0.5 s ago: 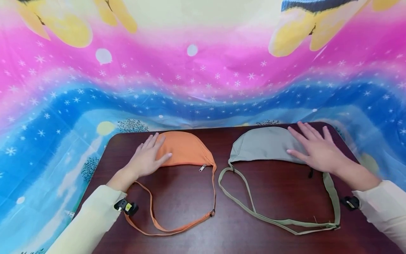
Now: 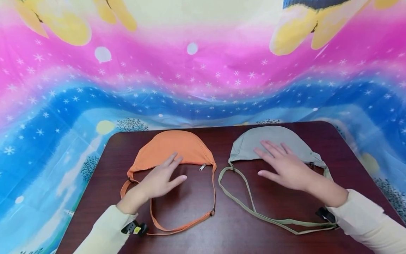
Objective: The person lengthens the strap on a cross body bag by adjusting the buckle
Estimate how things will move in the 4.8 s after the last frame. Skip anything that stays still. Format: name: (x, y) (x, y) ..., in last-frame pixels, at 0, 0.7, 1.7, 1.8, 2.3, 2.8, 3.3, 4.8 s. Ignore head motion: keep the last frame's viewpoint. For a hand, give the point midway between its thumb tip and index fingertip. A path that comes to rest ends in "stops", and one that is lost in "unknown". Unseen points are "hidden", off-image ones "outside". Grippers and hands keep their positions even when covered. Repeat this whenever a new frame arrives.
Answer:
left hand: (186, 167) (209, 195) (211, 208) (211, 209) (207, 204) (202, 184) (202, 181) (196, 179)
right hand: (259, 161) (227, 191) (218, 204) (217, 204) (216, 201) (209, 186) (207, 180) (203, 173)

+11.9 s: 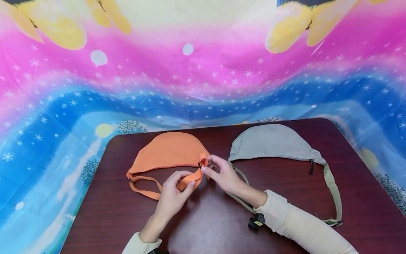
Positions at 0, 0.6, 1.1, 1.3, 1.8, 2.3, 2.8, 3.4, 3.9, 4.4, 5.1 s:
right hand: (203, 168) (202, 170) (201, 174) (202, 173) (202, 171) (200, 171) (199, 173) (196, 174) (194, 176) stops

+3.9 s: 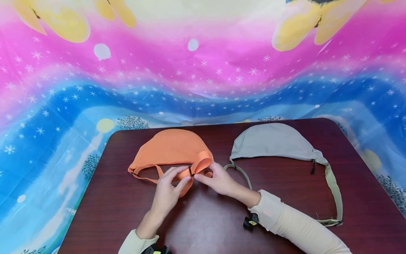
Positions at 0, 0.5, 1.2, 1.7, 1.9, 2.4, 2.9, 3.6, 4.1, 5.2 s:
left hand: (192, 173) (192, 173) (191, 174) (191, 177) (189, 177) (178, 175) (173, 177) (177, 175) (181, 172) (170, 173)
right hand: (196, 174) (195, 174) (195, 175) (200, 174) (202, 172) (215, 159) (221, 155) (211, 160) (190, 170) (177, 172)

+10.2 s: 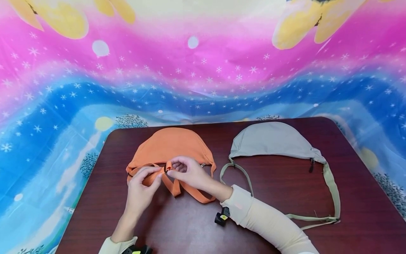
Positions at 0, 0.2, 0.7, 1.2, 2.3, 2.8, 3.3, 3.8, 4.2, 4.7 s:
left hand: (163, 172) (163, 171) (158, 174) (162, 173) (157, 176) (153, 177) (150, 177) stops
right hand: (169, 169) (167, 169) (167, 167) (164, 172) (160, 177) (161, 176) (159, 175) (155, 176) stops

